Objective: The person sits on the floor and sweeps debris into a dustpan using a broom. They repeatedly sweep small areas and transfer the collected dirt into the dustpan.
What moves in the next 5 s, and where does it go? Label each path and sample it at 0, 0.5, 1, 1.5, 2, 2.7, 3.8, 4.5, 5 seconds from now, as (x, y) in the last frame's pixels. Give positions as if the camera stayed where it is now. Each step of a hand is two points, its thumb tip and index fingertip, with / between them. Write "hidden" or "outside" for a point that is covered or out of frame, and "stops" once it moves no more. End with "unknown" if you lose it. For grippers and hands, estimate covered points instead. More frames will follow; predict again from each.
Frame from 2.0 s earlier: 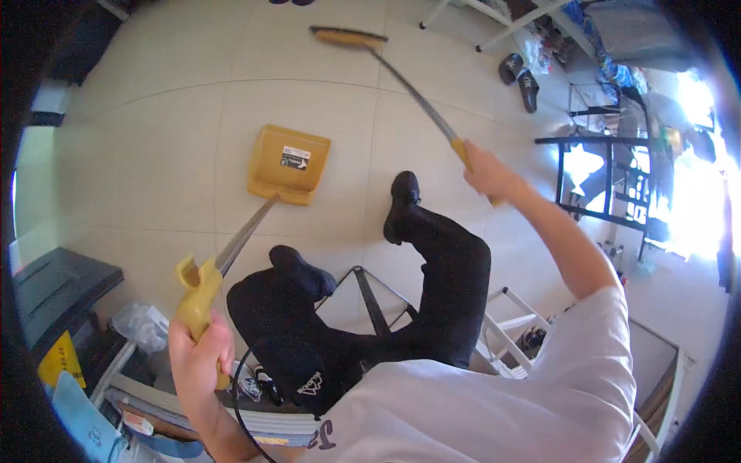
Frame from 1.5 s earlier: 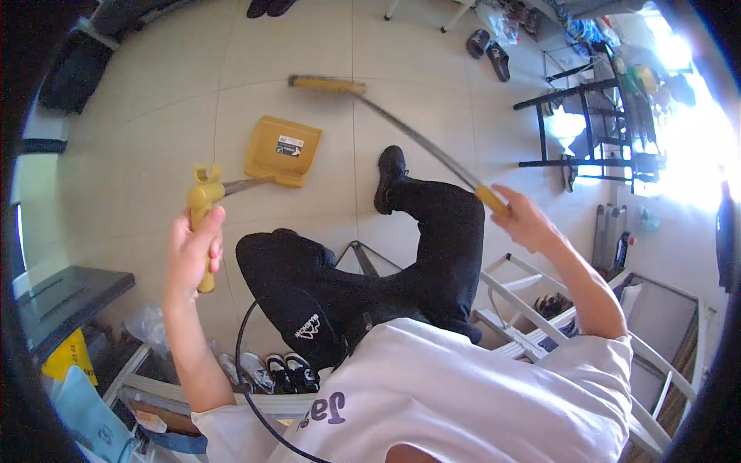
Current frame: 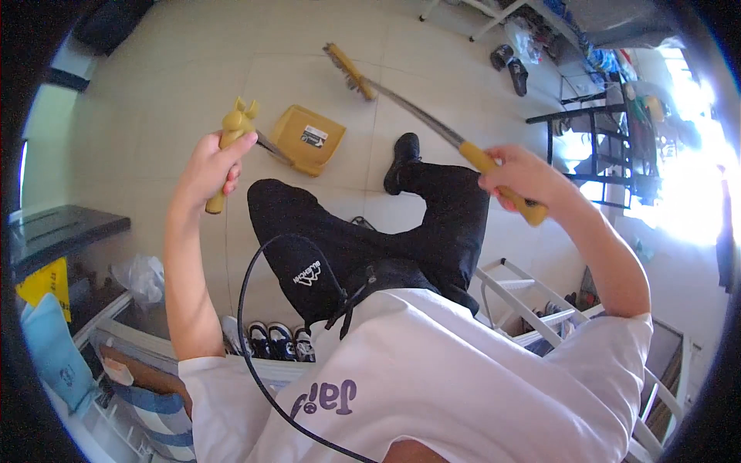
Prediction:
yellow broom with metal shaft: (417, 112) (386, 101) (394, 198) (414, 86) (395, 134) (399, 79) (441, 186) (514, 134) (471, 194)
yellow long-handled dustpan: (301, 145) (293, 160) (297, 166) (299, 166) (298, 164) (309, 162) (318, 165) (384, 161) (388, 158)
left hand: (255, 135)/(243, 148) (260, 144)/(245, 159) (267, 133)/(257, 151) (248, 146)/(241, 164) (287, 148)/(277, 167) (279, 165)/(274, 185) (271, 149)/(266, 169) (341, 137)/(319, 139) (339, 134)/(321, 140)
right hand: (485, 185)/(490, 183) (430, 160)/(437, 158) (484, 281)/(475, 256) (485, 146)/(483, 141) (475, 207)/(465, 176) (463, 122)/(462, 119) (545, 238)/(523, 208) (523, 164)/(526, 164) (500, 253)/(502, 250)

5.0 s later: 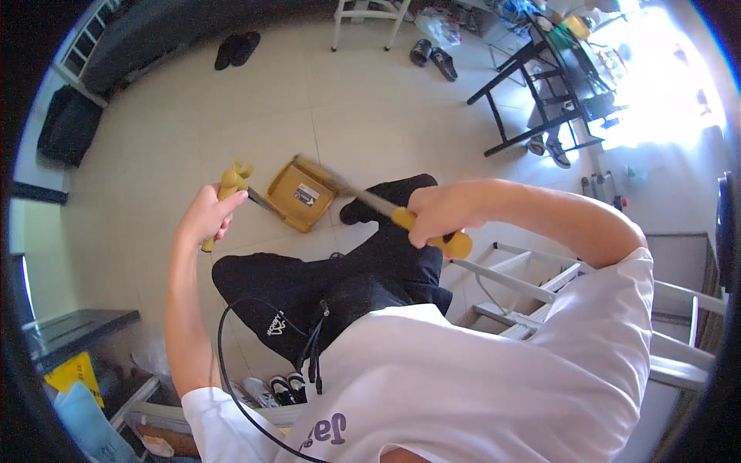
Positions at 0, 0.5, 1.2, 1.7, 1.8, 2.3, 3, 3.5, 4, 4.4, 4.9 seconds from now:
yellow broom with metal shaft: (368, 199) (401, 185) (428, 163) (339, 221) (328, 229) (406, 109) (384, 142) (352, 207) (374, 175) (427, 132) (427, 78)
yellow long-handled dustpan: (295, 197) (298, 203) (304, 197) (300, 197) (298, 198) (297, 200) (300, 197) (296, 203) (300, 201) (319, 197) (322, 194)
left hand: (244, 194)/(236, 203) (243, 193)/(233, 202) (241, 196)/(233, 203) (242, 195)/(235, 204) (241, 196)/(232, 204) (243, 197)/(233, 204) (243, 199)/(234, 206) (242, 198)/(235, 206) (239, 203)/(230, 209) (231, 203)/(222, 208) (231, 203)/(224, 206)
right hand: (420, 244)/(427, 239) (505, 215)/(481, 199) (430, 210)/(435, 204) (374, 278)/(384, 267) (376, 280)/(372, 267) (455, 110)/(452, 111) (390, 199)/(401, 199) (394, 240)/(380, 232) (404, 177)/(400, 166) (445, 112)/(441, 106) (422, 87)/(426, 84)

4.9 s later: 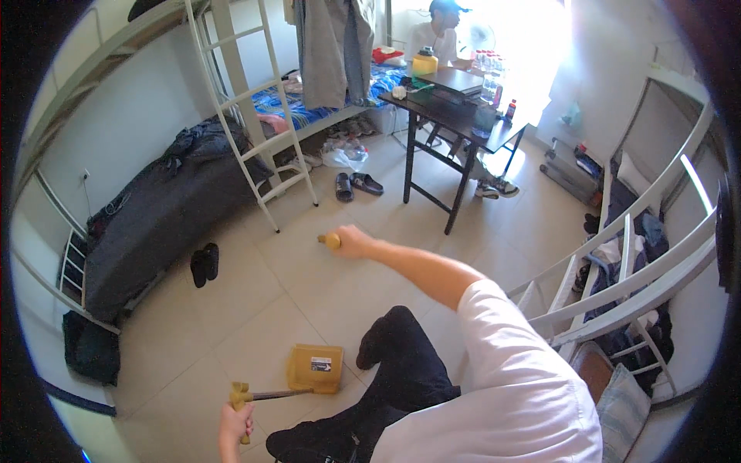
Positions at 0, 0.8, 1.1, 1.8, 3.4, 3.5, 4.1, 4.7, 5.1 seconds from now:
yellow broom with metal shaft: (330, 241) (309, 380) (315, 382) (316, 372) (396, 273) (395, 275) (289, 360) (392, 275) (397, 267)
yellow long-handled dustpan: (313, 372) (304, 380) (303, 371) (308, 382) (328, 347) (327, 347) (320, 341) (323, 347) (327, 342)
left hand: (251, 406)/(248, 409) (251, 403)/(247, 408) (250, 402)/(246, 409) (250, 404)/(247, 410) (256, 353)/(248, 351) (255, 354)/(247, 352) (261, 351)/(254, 348) (258, 353)/(251, 349) (255, 353)/(249, 348)
right hand: (330, 252)/(333, 245) (326, 403)/(319, 398) (328, 396)/(321, 389) (317, 381)/(319, 373) (358, 299)/(364, 294) (357, 302)/(361, 297) (274, 378)/(290, 376) (404, 247)/(418, 257) (380, 280)/(389, 280)

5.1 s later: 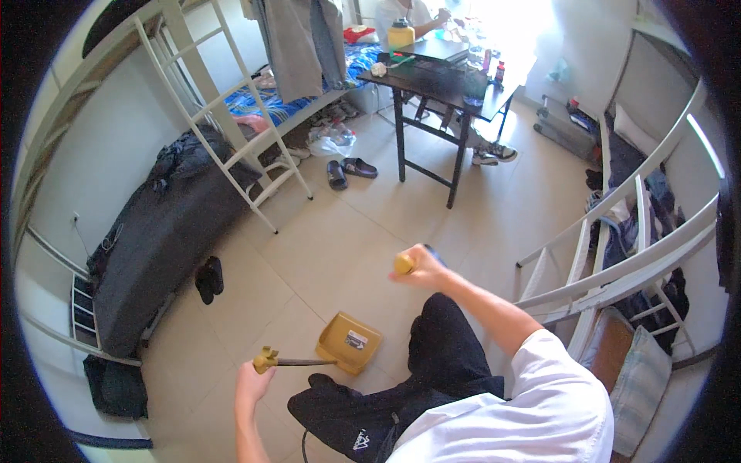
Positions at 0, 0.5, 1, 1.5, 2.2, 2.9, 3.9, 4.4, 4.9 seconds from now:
yellow broom with metal shaft: (408, 262) (315, 355) (404, 267) (486, 232) (397, 317) (401, 248) (352, 355) (373, 267) (350, 246)
yellow long-handled dustpan: (345, 346) (354, 334) (347, 342) (346, 339) (346, 342) (335, 346) (321, 349) (325, 354) (315, 350)
left hand: (274, 370)/(267, 366) (272, 370)/(264, 368) (267, 371)/(260, 370) (266, 372)/(257, 371) (267, 370)/(258, 368) (260, 378)/(251, 377) (259, 368)/(252, 371) (257, 383)/(252, 388) (278, 380)/(271, 386)
right hand: (391, 278)/(401, 276) (304, 368)/(326, 361) (423, 230)/(424, 237) (497, 219)/(501, 220) (425, 345)/(423, 339) (439, 222)/(435, 216) (393, 368)/(385, 364) (424, 213)/(418, 210) (370, 256)/(367, 251)

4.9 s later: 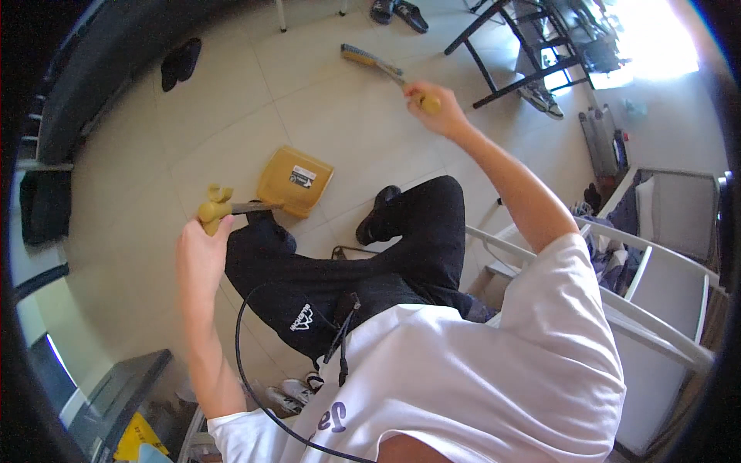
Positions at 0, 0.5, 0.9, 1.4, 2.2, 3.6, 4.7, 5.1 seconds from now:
yellow broom with metal shaft: (396, 78) (377, 222) (427, 153) (404, 47) (368, 222) (352, 224) (127, 190) (172, 260)
yellow long-handled dustpan: (292, 186) (296, 188) (305, 190) (297, 186) (280, 206) (242, 251) (198, 346) (194, 338)
left hand: (226, 217)/(212, 222) (237, 208)/(224, 210) (239, 225)/(234, 238) (279, 236)/(264, 237) (280, 232)/(274, 241) (307, 219)/(314, 237) (220, 354)/(235, 358) (205, 342)/(219, 352)
right hand: (413, 103)/(412, 96) (443, 292)/(438, 281) (526, 159)/(516, 148) (423, 54)/(424, 49) (458, 274)/(453, 268) (457, 256)/(451, 243) (135, 177)/(131, 175) (214, 239)/(203, 242)

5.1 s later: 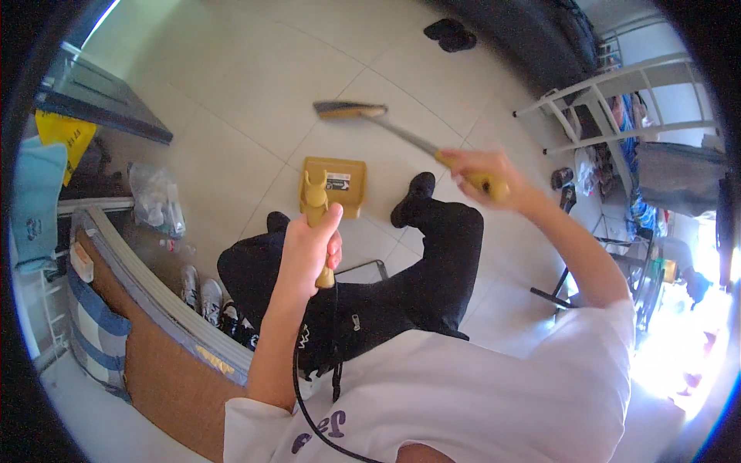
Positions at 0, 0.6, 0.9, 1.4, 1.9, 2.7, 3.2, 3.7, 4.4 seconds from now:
yellow broom with metal shaft: (408, 137) (465, 176) (352, 106) (362, 257) (364, 161) (198, 151) (365, 287) (456, 253) (431, 180)
yellow long-handled dustpan: (331, 190) (332, 230) (305, 269) (292, 267) (275, 291) (265, 255) (326, 282) (365, 270) (385, 277)
left hand: (339, 206)/(330, 228) (315, 251)/(313, 271) (300, 301)/(308, 317) (310, 295)/(317, 312) (301, 322)/(311, 335) (269, 332)/(282, 348) (230, 284)/(246, 311) (258, 277)/(271, 303) (311, 280)/(304, 305)
right hand: (463, 185)/(459, 176) (582, 161)/(580, 149) (430, 77)/(421, 65) (453, 273)/(444, 277) (496, 51)/(472, 41) (221, 177)/(203, 169) (366, 299)/(361, 293) (480, 211)/(477, 192) (407, 221)/(412, 212)

